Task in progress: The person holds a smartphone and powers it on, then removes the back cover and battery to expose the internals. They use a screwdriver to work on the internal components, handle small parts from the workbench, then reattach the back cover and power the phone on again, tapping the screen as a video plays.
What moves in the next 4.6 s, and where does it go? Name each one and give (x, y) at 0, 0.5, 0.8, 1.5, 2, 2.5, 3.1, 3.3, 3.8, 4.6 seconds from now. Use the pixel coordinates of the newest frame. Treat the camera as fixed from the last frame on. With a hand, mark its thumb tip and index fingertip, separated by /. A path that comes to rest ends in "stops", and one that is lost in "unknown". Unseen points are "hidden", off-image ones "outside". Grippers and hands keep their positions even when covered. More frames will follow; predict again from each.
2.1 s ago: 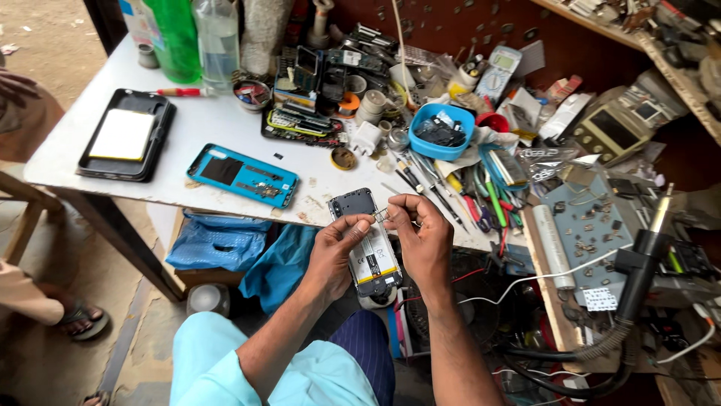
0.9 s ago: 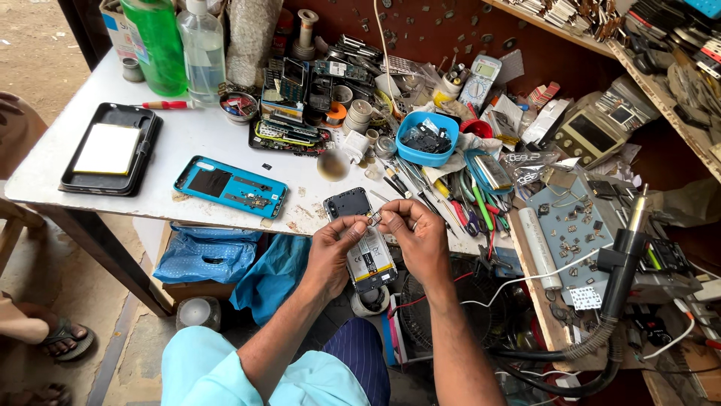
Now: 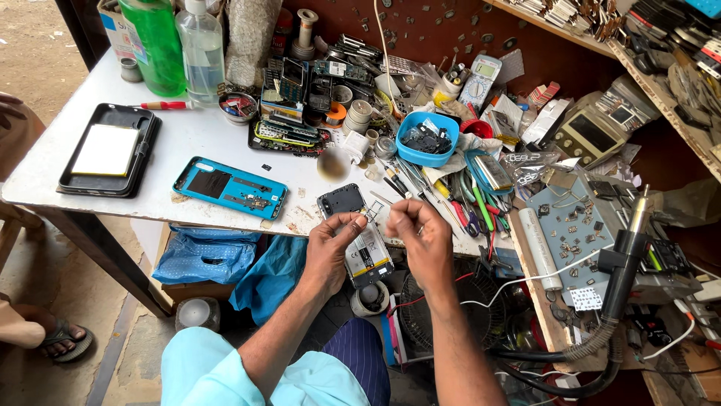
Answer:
black smartphone without back cover: (356, 236) (358, 237) (356, 239) (355, 240) (355, 244) (355, 242) (351, 236) (354, 232) (352, 288) (335, 221)
small SIM card tray: (373, 211) (380, 217) (382, 220) (381, 222) (380, 228) hidden hidden hidden hidden (349, 267)
left hand: (360, 221)/(364, 222) (365, 227)/(368, 228) (369, 233)/(372, 231) (367, 235)/(370, 232) (367, 238)/(369, 219) (358, 238)/(326, 192) (357, 237)/(331, 193) (352, 233)/(332, 195) (356, 258)/(379, 264) (332, 220)/(339, 204)
right hand: (393, 215)/(390, 209) (381, 228)/(403, 203) (382, 229)/(404, 201) (380, 229)/(398, 203) (387, 230)/(382, 220) (399, 230)/(393, 228) (368, 272)/(368, 267) (376, 267)/(374, 259) (397, 286)/(395, 287) (358, 267)/(353, 261)

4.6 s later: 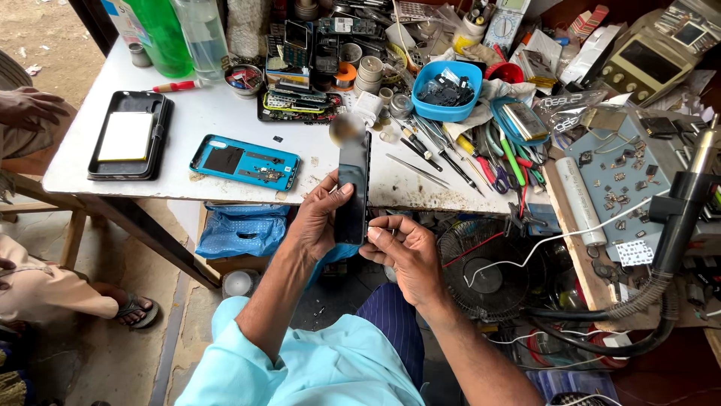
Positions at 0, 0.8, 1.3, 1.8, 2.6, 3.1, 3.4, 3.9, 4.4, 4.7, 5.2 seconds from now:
black smartphone without back cover: (353, 188) (361, 195) (361, 194) (362, 196) (366, 198) (356, 189) (358, 221) (369, 239) (369, 203) (360, 180) (361, 174)
small SIM card tray: (370, 233) (381, 238) (384, 240) (386, 243) hidden hidden hidden hidden hidden hidden hidden
metal tweezers: (418, 170) (418, 170) (418, 170) (418, 170) (418, 170) (418, 170) (418, 170) (418, 170) (418, 170) (416, 172) (446, 158)
left hand: (349, 187)/(356, 171) (361, 193)/(348, 161) (363, 195)/(349, 163) (362, 194)/(351, 164) (365, 199)/(360, 168) (355, 189)/(352, 166) (360, 224)/(346, 151) (364, 197)/(319, 107) (377, 217)/(361, 178) (364, 190)/(351, 140) (362, 181)/(353, 132)
right hand: (378, 232)/(373, 227) (387, 241)/(381, 233) (395, 241)/(381, 232) (404, 245)/(383, 236) (389, 247)/(375, 243) (368, 253)/(380, 230) (408, 226)/(427, 179) (397, 253)/(392, 236) (381, 244)/(380, 234) (425, 183)/(429, 161) (434, 163)/(436, 154)

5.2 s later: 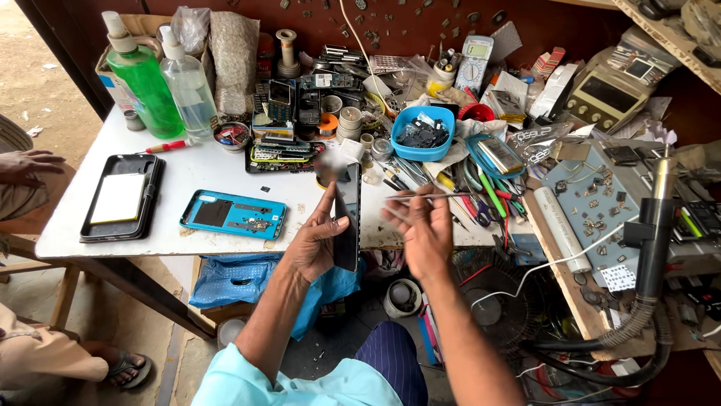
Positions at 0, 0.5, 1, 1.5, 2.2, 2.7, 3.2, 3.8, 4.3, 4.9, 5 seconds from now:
black smartphone without back cover: (348, 217) (349, 216) (349, 216) (350, 214) (357, 203) (364, 197) (358, 196) stops
metal tweezers: (428, 196) (408, 203) (405, 204) (419, 200) (372, 221) stops
left hand: (348, 223)/(338, 177) (350, 222)/(338, 176) (350, 221)/(337, 178) (353, 224)/(331, 175) (367, 211)/(321, 167) (334, 197)/(355, 192) (327, 195)/(356, 189) (326, 191)/(359, 186) stops
right hand: (417, 201)/(418, 193) (386, 205)/(399, 195) (385, 205)/(396, 196) (400, 200)/(407, 188) (375, 259)/(396, 205) (368, 251)/(396, 205) (355, 250)/(386, 206) (353, 249)/(381, 206) (370, 261)/(365, 223) (404, 203)/(406, 197) (398, 208)/(401, 195)

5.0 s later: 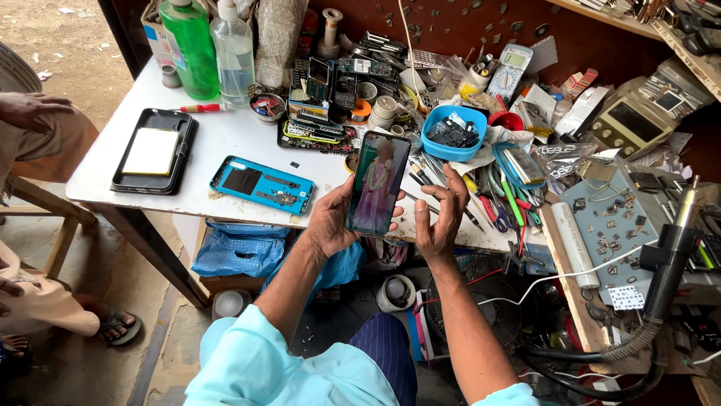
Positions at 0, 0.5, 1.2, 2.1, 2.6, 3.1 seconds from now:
right hand: (421, 202)/(424, 190) (390, 250)/(377, 215) (421, 198)/(425, 188) (413, 200)/(414, 179) (385, 216)/(394, 164) (412, 199)/(423, 185)

